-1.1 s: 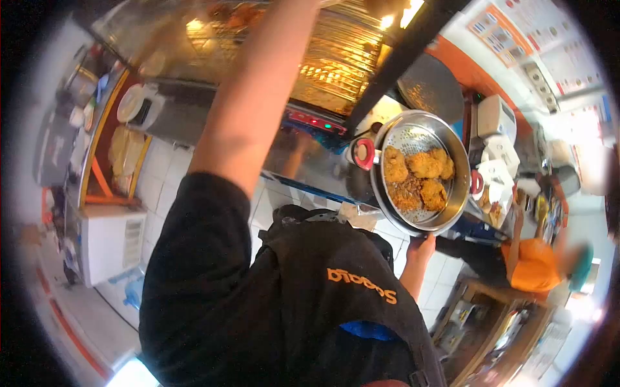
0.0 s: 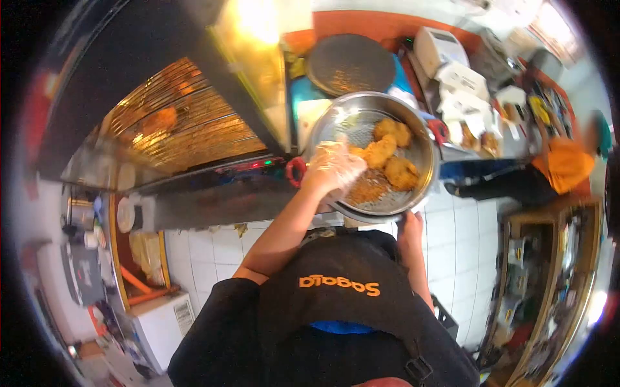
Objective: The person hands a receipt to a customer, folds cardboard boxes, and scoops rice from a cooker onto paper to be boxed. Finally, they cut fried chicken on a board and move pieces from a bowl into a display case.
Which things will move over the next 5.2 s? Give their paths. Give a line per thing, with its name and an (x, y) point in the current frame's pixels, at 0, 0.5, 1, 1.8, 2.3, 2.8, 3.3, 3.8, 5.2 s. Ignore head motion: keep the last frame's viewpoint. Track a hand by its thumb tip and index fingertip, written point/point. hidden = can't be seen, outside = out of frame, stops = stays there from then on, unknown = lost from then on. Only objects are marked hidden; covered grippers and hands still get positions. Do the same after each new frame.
oblong fried chicken piece: (379, 152) (379, 152) (379, 152) (374, 132) hidden hidden hidden hidden hidden
left hand: (356, 164)/(344, 156) (169, 136)/(172, 131) (168, 114)/(163, 88) (368, 151)/(362, 131) (138, 130)/(131, 98) (145, 88)/(145, 69) (183, 122)/(179, 99) (401, 175)/(404, 164) (132, 136)/(130, 101)

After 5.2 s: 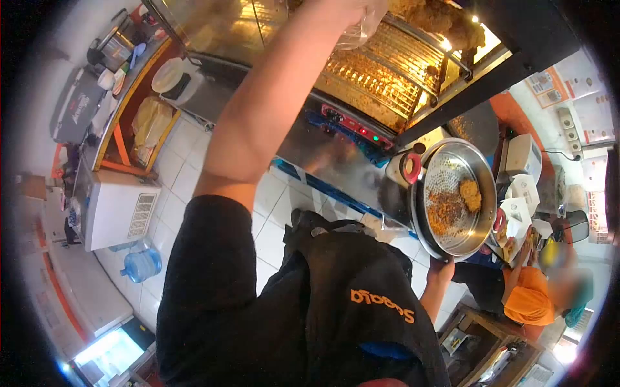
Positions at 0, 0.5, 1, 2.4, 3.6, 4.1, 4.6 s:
sliding glass display door: hidden hidden hidden hidden outside (219, 9) (330, 18)
left hand: (356, 5)/outside outside outside (478, 201)/(490, 182) (352, 0)/outside (295, 44)/(289, 50) (370, 83)/(358, 86)
right hand: (450, 251)/(447, 244) (451, 253)/(447, 246) (449, 254)/(446, 253) (444, 253)/(442, 250) (438, 255)/(437, 252) (436, 254)/(436, 251) (442, 252)/(441, 248)

